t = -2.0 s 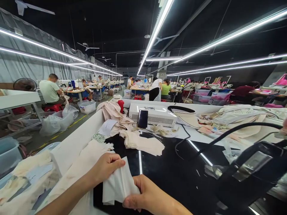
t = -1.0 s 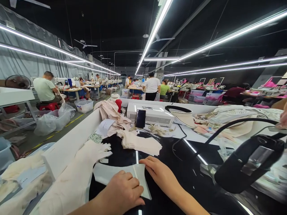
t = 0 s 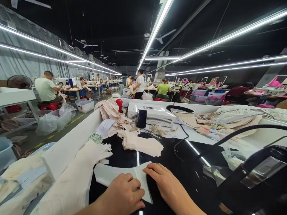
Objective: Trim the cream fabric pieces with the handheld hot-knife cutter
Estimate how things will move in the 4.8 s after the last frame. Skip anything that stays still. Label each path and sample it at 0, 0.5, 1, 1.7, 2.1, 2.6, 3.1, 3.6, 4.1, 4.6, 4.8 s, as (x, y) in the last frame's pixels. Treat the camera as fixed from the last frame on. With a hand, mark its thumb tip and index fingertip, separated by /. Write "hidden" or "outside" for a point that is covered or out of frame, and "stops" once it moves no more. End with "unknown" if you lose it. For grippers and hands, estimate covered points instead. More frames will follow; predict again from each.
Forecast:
curved cream fabric piece: (122, 172) (123, 173) (127, 175) (130, 178) (132, 177) (131, 180) (130, 180) (126, 181) stops
black handheld hot-knife cutter: (258, 180) (258, 180) (261, 170) (243, 174) (251, 178) (248, 185) hidden (262, 191) (243, 188) (247, 189) (246, 187)
left hand: (144, 206)/(140, 194) (144, 201)/(142, 195) (149, 208)/(146, 198) (155, 212)/(150, 204) (155, 212)/(151, 204) outside/(151, 213) (159, 214)/(151, 210) (153, 204)/(153, 213) outside (155, 207)/outside (154, 207)/outside

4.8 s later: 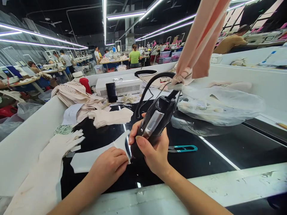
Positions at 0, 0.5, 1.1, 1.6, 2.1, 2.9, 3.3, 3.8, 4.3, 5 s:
curved cream fabric piece: (100, 153) (100, 153) (100, 153) (100, 153) (100, 153) (100, 153) (100, 153) (104, 158) (94, 162) (94, 161)
black handheld hot-knife cutter: (154, 125) (151, 128) (152, 127) (151, 127) (151, 126) (149, 125) (149, 125) (165, 127) (156, 109) (150, 110)
left hand: (125, 159)/(129, 164) (126, 158)/(128, 163) (122, 160)/(131, 162) (120, 161)/(129, 160) (120, 161)/(129, 161) (120, 161)/(129, 162) (120, 161)/(129, 161) (115, 172)/(130, 174) (129, 151)/(135, 148) (127, 150)/(133, 146)
right hand: (135, 134)/(143, 125) (131, 137)/(140, 127) (130, 137)/(141, 128) (133, 136)/(141, 127) (133, 136)/(142, 125) (130, 131)/(139, 123) (130, 132)/(139, 124) (142, 133)/(151, 125) (139, 113)/(148, 110) (136, 114)/(144, 111)

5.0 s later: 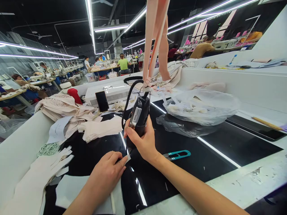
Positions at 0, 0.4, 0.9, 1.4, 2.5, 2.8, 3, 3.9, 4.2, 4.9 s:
black handheld hot-knife cutter: (138, 119) (139, 119) (138, 119) (140, 121) (136, 124) (135, 125) (134, 125) (141, 128) (143, 128) (145, 129)
left hand: (121, 164)/(127, 157) (122, 164)/(128, 157) (122, 164)/(128, 157) (122, 163)/(128, 157) (118, 171)/(124, 167) (117, 171)/(124, 167) (117, 172)/(124, 167) (117, 172)/(123, 167) (118, 172)/(123, 167) (115, 172)/(122, 164)
right hand: (124, 125)/(132, 120) (124, 125)/(132, 121) (124, 126)/(132, 121) (126, 128)/(134, 122) (120, 130)/(130, 124) (118, 132)/(129, 125) (120, 131)/(130, 126) (122, 137)/(133, 131) (125, 135)/(134, 129) (129, 134)/(136, 129)

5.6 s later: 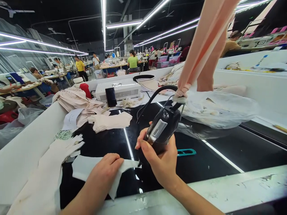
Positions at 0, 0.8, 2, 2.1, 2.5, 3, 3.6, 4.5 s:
curved cream fabric piece: (96, 163) (102, 163) (102, 162) (103, 162) (103, 162) (103, 163) (106, 162) (107, 160)
black handheld hot-knife cutter: (161, 131) (160, 136) (138, 127) (139, 129) (139, 131) (134, 128) (133, 122) (150, 133)
left hand: (113, 163)/(123, 162) (132, 181)/(128, 166) (128, 186)/(128, 170) (125, 185)/(127, 169) (123, 189)/(124, 172) (123, 190)/(123, 172) (103, 177)/(118, 172) (114, 167)/(118, 160)
right hand: (138, 137)/(149, 132) (136, 142)/(148, 137) (122, 131)/(130, 128) (121, 134)/(131, 131) (120, 139)/(131, 135) (118, 133)/(127, 130) (117, 128)/(126, 124) (130, 143)/(140, 137)

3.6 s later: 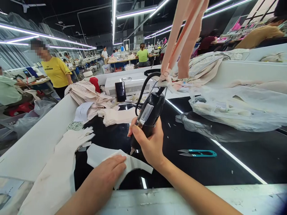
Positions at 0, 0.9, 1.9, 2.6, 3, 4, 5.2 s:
curved cream fabric piece: (116, 155) (117, 154) (115, 158) (114, 159) (114, 158) (115, 160) (118, 165)
black handheld hot-knife cutter: (148, 118) (169, 131) (168, 132) (169, 127) (161, 125) stops
left hand: (114, 170)/(128, 167) (124, 161)/(127, 154) (133, 173)/(139, 168) (130, 174)/(137, 169) (128, 173)/(138, 169) (129, 176)/(133, 166) (124, 174)/(131, 164)
right hand: (131, 123)/(141, 119) (146, 139)/(156, 134) (145, 139)/(155, 133) (144, 135)/(156, 130) (139, 133)/(151, 128) (136, 134)/(148, 126) (137, 136)/(150, 127)

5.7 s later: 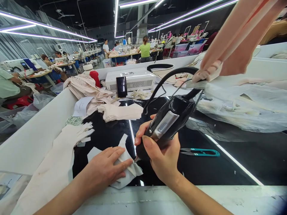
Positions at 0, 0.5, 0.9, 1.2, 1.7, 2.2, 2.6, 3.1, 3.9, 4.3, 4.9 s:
curved cream fabric piece: (118, 161) (118, 162) (118, 162) (122, 170) (120, 168) (121, 169) (122, 169) (122, 169) (122, 168) (121, 169) (128, 161)
black handheld hot-knife cutter: (166, 125) (158, 120) (156, 117) (158, 120) (164, 122) (164, 122) (163, 120) (157, 116) (147, 111) (162, 102) (221, 92)
left hand: (123, 170)/(131, 160) (124, 169)/(131, 160) (125, 170)/(131, 160) (123, 163)/(129, 156) (110, 151)/(127, 152) (109, 154)/(128, 156) (114, 155)/(128, 158) (115, 155)/(129, 157) (109, 154)/(128, 156) (125, 154)/(129, 151) (136, 141)/(132, 146)
right hand: (138, 132)/(152, 124) (135, 127)/(147, 121) (132, 124)/(144, 120) (134, 126)/(145, 120) (136, 130)/(150, 119) (136, 131)/(150, 120) (136, 127)/(149, 119) (133, 122)/(144, 117) (128, 116)/(137, 113) (148, 110)/(156, 104) (143, 150)/(140, 140)

